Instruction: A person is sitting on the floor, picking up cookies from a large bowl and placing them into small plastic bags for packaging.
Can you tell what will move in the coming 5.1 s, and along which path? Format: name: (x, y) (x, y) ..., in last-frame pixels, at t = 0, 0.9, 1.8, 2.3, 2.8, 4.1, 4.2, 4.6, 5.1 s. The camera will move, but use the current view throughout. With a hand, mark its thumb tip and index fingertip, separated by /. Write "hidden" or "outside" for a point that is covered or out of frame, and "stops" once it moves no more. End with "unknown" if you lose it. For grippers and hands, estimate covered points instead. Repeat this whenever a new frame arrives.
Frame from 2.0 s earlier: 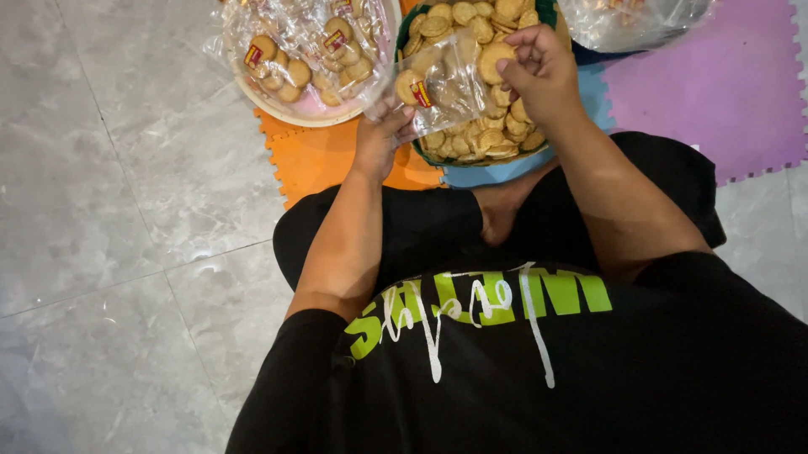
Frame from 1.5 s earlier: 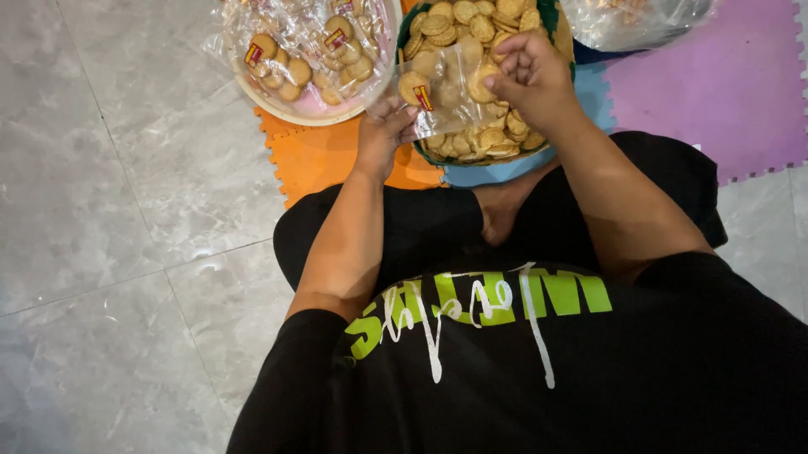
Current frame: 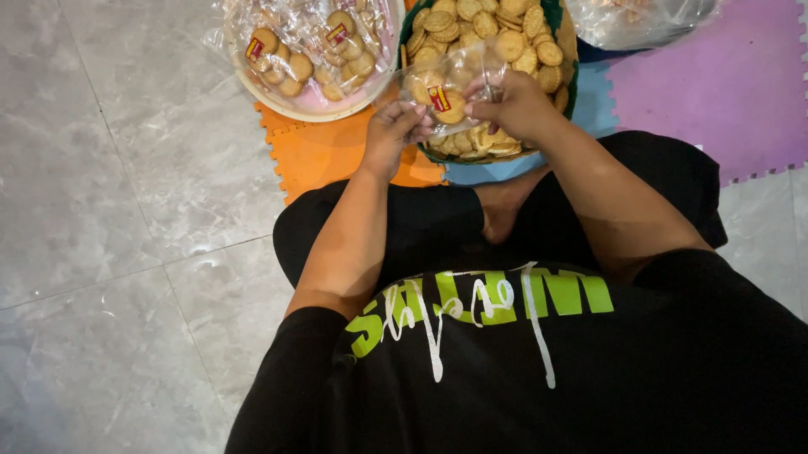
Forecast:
clear plastic cookie bag with red label: (448, 88) (441, 146) (465, 98) (456, 70) (431, 67) (429, 62) (429, 63) (432, 64) (434, 71)
round golden cookie: (449, 107) (456, 151) (436, 139) (420, 111) (396, 106) stops
left hand: (419, 110)/(422, 112) (450, 125)/(456, 120) (433, 126)/(428, 130) (412, 100)/(416, 87) (384, 100)/(390, 88) stops
right hand: (468, 110)/(465, 98) (467, 124)/(467, 107) (491, 70)/(504, 73) (523, 36)/(522, 37) (459, 130)/(457, 124) (458, 132)/(436, 115) (467, 114)/(449, 103) (527, 40)/(533, 25) (525, 36)/(534, 22)

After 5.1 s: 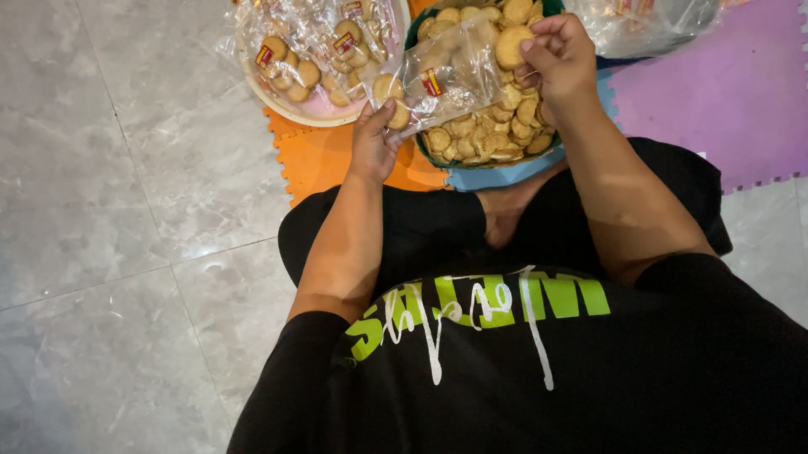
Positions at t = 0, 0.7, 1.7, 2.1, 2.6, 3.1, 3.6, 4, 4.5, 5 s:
clear plastic cookie bag with red label: (437, 78) (434, 79) (437, 101) (439, 96) (439, 98) (443, 106) (443, 106) (438, 103) (418, 84) (427, 87)
round golden cookie: (396, 116) (395, 115) (403, 131) (406, 130) (408, 132) (408, 133) (409, 135) (406, 134) (393, 124) (397, 129)
round golden cookie: (513, 47) (508, 58) (468, 100) (457, 94) (440, 98) (424, 103) (422, 100) (418, 97) (396, 86) (402, 92)
left hand: (389, 106)/(393, 95) (388, 104)/(391, 94) (402, 120)/(410, 113) (403, 114)/(416, 106) (411, 114)/(411, 102) (397, 101)/(415, 105) (414, 111)/(419, 109) (411, 113)/(416, 106) (387, 102)/(394, 98) (391, 106)/(399, 102)
right hand: (527, 44)/(536, 30) (519, 50)/(525, 37) (478, 113)/(461, 85) (473, 100)/(469, 80) (474, 111)/(456, 87) (475, 125)/(451, 100) (476, 129)/(452, 105) (471, 125)/(450, 107) (490, 83)/(492, 85) (448, 152)/(432, 143)

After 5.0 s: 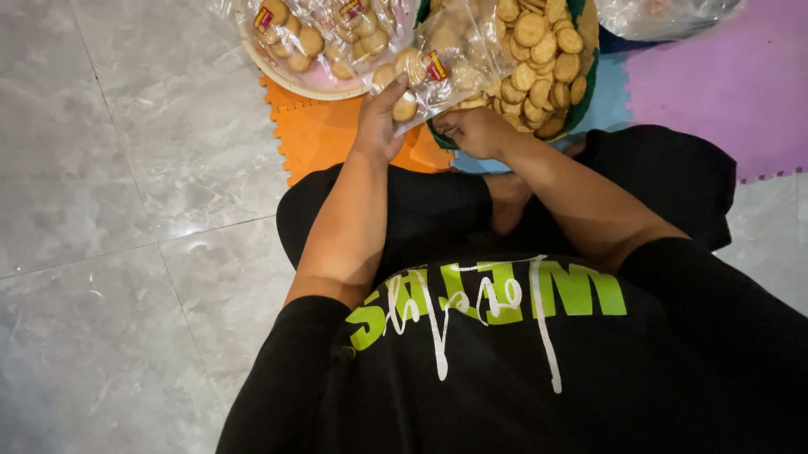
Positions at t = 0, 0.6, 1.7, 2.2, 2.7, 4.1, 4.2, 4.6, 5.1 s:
clear plastic cookie bag with red label: (438, 63) (435, 70) (441, 81) (437, 75) (438, 74) (457, 84) stops
round golden cookie: (404, 107) (397, 111) (406, 116) (405, 115) (404, 114) (420, 118) stops
round golden cookie: (412, 67) (406, 73) (417, 79) (414, 77) (414, 77) (434, 81) stops
round golden cookie: hidden (539, 43) (515, 62) (516, 46) (523, 46) (475, 91) (472, 92) stops
left hand: (400, 82)/(407, 79) (394, 86)/(399, 84) (410, 95)/(405, 89) (410, 92)/(403, 83) (409, 92)/(402, 83) (433, 99)/(425, 86) (434, 99)/(426, 85) (432, 96)/(427, 85) (432, 104)/(432, 91)
right hand: (455, 135)/(439, 124) (556, 43)/(563, 28) (521, 58)/(524, 36) (528, 39)/(530, 38) (533, 41)/(543, 29) (482, 92)/(485, 67) (483, 96)/(480, 72) (482, 94)/(482, 69) (491, 96)/(481, 66)

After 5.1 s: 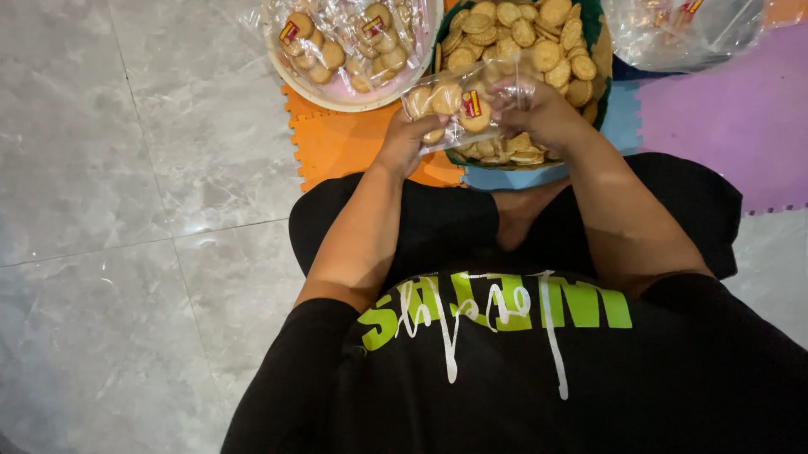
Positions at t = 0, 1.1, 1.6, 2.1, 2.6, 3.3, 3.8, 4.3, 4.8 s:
clear plastic cookie bag with red label: (470, 103) (468, 103) (468, 103) (468, 105) (464, 103) (432, 66) (429, 68) (425, 67) (437, 76)
round golden cookie: (432, 132) (429, 129) (427, 130) (430, 132) (425, 131) (399, 111) stops
round golden cookie: (446, 98) (444, 92) (445, 92) (448, 94) (445, 93) (403, 71) (403, 72) (398, 74) (407, 80)
round golden cookie: (475, 115) (456, 117) (451, 121) (453, 123) (449, 123) (419, 94) (419, 96) (414, 96) (419, 104)
round golden cookie: hidden hidden hidden hidden hidden hidden hidden (510, 72) (534, 52)
left hand: (440, 122)/(441, 109) (435, 107)/(439, 98) (437, 109)/(442, 101) (441, 111)/(445, 105) (439, 113)/(437, 94) (398, 93)/(403, 82) (397, 93)/(403, 81) (392, 91)/(401, 83) (399, 94)/(406, 88)
right hand: (498, 118)/(490, 88) (495, 127)/(479, 101) (505, 132)/(480, 104) (503, 134)/(475, 106) (504, 136)/(475, 103) (522, 91)/(520, 81) (463, 141)/(442, 115) (510, 82)/(514, 70) (544, 53)/(551, 37)

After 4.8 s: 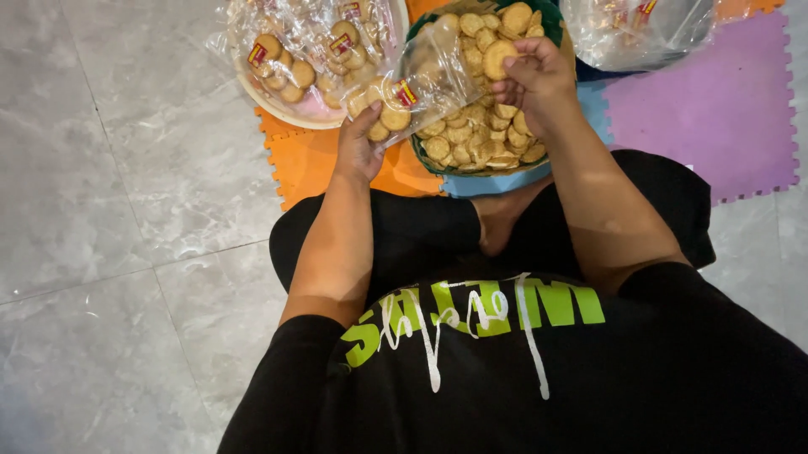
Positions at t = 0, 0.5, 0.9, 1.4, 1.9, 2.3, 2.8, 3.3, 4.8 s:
clear plastic cookie bag with red label: (410, 88) (414, 96) (415, 102) (421, 105) (423, 108) (427, 108) (430, 110) (432, 108) (411, 78)
round golden cookie: (377, 130) (382, 132) (382, 135) (387, 134) (390, 135) (393, 137) (398, 139) (401, 141) (381, 125)
round golden cookie: (381, 93) (388, 94) (391, 98) (398, 99) (400, 100) (404, 100) (407, 103) (411, 104) (382, 85)
round golden cookie: (395, 116) (400, 118) (402, 123) (408, 124) (411, 127) (414, 127) (418, 129) (423, 129) (399, 107)
round golden cookie: (500, 61) (489, 62) (483, 72) (463, 91) (449, 94) (440, 98) (438, 100) (436, 100) (402, 72)
left hand: (374, 108)/(381, 101) (382, 110)/(383, 99) (386, 111)/(386, 100) (392, 113)/(390, 104) (395, 114)/(396, 106) (400, 116)/(399, 106) (405, 118)/(406, 110) (413, 125)/(412, 116) (384, 109)/(382, 100)
right hand: (510, 61)/(515, 46) (500, 65)/(509, 47) (493, 71)/(494, 51) (482, 94)/(477, 76) (490, 98)/(474, 91) (475, 111)/(456, 94) (469, 112)/(454, 95) (459, 115)/(448, 86) (439, 162)/(438, 148)

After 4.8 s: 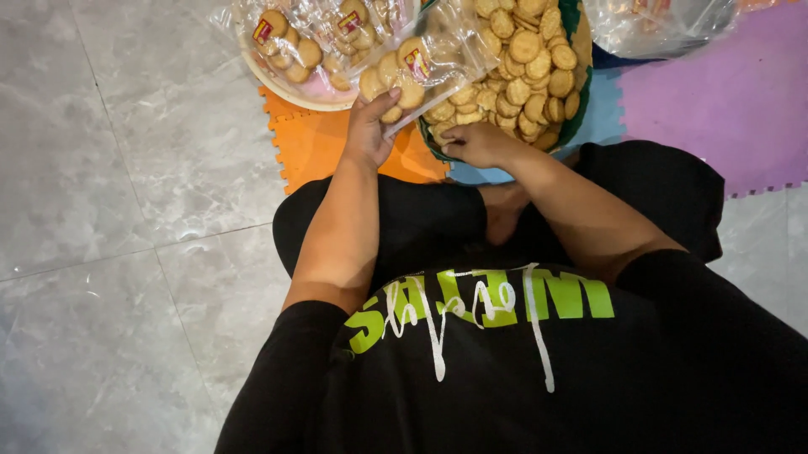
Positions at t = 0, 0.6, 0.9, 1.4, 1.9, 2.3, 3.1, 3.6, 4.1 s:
clear plastic cookie bag with red label: (423, 63) (417, 63) (420, 63) (422, 70) (425, 75) (428, 79) (435, 89) stops
round golden cookie: (390, 112) (385, 113) (387, 113) (389, 116) (392, 117) (394, 119) (397, 122) stops
round golden cookie: (393, 69) (387, 71) (389, 71) (392, 75) (399, 76) (402, 78) (408, 83) (409, 82) (415, 83)
round golden cookie: (409, 93) (405, 95) (407, 97) (409, 101) (413, 104) (415, 105) (419, 112) (420, 110) (426, 113)
round golden cookie: (414, 57) (408, 58) (411, 60) (415, 65) (422, 70) (427, 72) (433, 83) stops
round golden cookie: hidden (503, 62) (512, 50) (515, 35) (506, 51) (484, 70) (479, 90) stops
left hand: (394, 95)/(392, 85) (386, 94)/(390, 83) (386, 94)/(392, 85) (389, 97)/(392, 85) (396, 96)/(393, 89) (398, 97)/(399, 89) (404, 103)/(405, 91) (405, 101)/(406, 94) (414, 104)/(413, 95)
right hand: (447, 152)/(447, 137) (508, 66)/(518, 42) (522, 50)/(527, 31) (524, 45)/(529, 34) (515, 52)/(521, 29) (498, 68)/(496, 50) (499, 83)/(488, 72) (495, 93)/(482, 67) (486, 93)/(483, 64)

